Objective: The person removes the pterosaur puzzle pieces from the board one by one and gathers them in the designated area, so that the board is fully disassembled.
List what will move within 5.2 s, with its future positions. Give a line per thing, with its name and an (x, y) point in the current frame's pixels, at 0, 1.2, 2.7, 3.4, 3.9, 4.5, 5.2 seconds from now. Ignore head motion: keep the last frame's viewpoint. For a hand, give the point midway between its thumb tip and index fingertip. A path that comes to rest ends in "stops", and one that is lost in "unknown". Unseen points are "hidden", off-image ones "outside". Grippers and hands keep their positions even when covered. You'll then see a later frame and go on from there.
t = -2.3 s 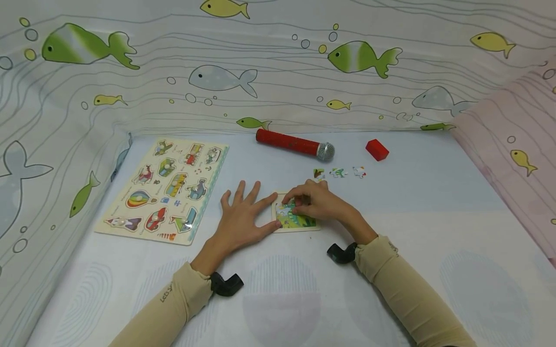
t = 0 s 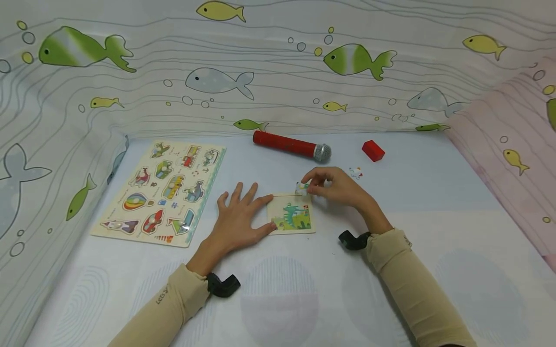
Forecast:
pale white and teal puzzle piece: (301, 191) (318, 190) hidden hidden hidden hidden hidden
right hand: (300, 189) (319, 194) (295, 200) (283, 211) stops

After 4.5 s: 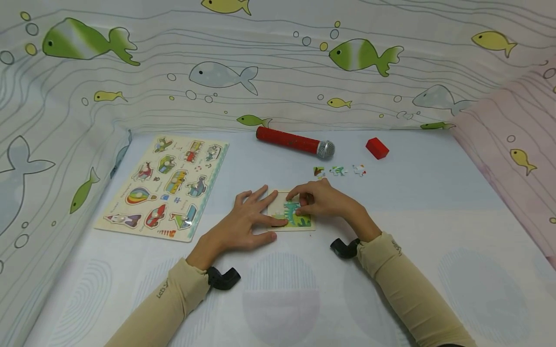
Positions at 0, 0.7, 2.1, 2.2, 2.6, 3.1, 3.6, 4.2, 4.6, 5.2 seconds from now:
teal pterosaur body puzzle piece: (291, 208) (291, 208) (292, 207) (292, 207) (300, 199) (336, 186) (342, 188) stops
right hand: (287, 209) (287, 208) (287, 202) (287, 202) (298, 193) (336, 179) (339, 179) (342, 182) (341, 190) (339, 191)

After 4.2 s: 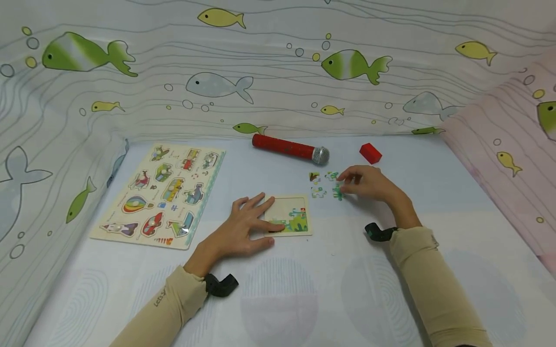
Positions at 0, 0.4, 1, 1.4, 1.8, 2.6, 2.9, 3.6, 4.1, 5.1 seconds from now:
teal puzzle piece with red spot: (299, 213) (299, 213) (299, 213) (299, 213) (299, 213) (299, 213) (298, 212) (298, 211) (298, 212) (330, 190)
right hand: (336, 186) (336, 194) (334, 195) (334, 194) (334, 192) (293, 213) (291, 216) (292, 216) (292, 216) (325, 192)

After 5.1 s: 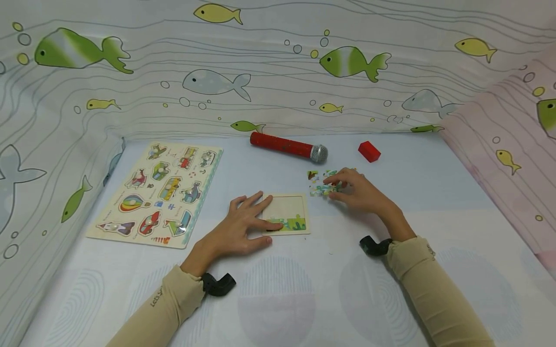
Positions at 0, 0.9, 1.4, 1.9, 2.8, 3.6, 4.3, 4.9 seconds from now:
teal puzzle piece with red spot: (328, 189) (353, 189) stops
right hand: (323, 191) (350, 190) (349, 190) (328, 192) (275, 220) (272, 221) stops

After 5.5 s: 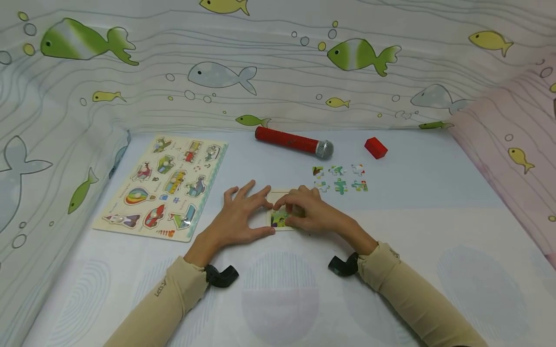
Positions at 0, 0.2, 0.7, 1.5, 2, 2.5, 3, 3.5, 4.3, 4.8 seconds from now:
green corner puzzle piece with dark patch: (278, 220) (278, 220) (282, 210) (293, 209) (324, 205) (323, 205) (323, 205) (322, 204) hidden hidden
right hand: (275, 217) (274, 217) (280, 209) (290, 206) (319, 201) (319, 200) (316, 210) (316, 208) (292, 218) (289, 222)

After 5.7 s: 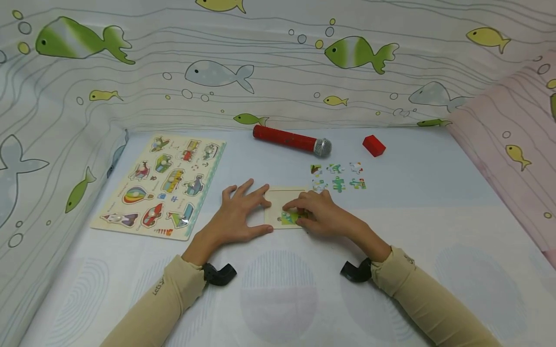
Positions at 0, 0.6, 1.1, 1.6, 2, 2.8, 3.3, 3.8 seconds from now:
green and teal edge puzzle piece: (288, 219) (288, 219) (288, 219) (288, 218) (288, 219) (294, 212) (323, 198) (340, 203)
right hand: (285, 217) (283, 217) (283, 217) (283, 216) (283, 216) (290, 209) (320, 197) (337, 201)

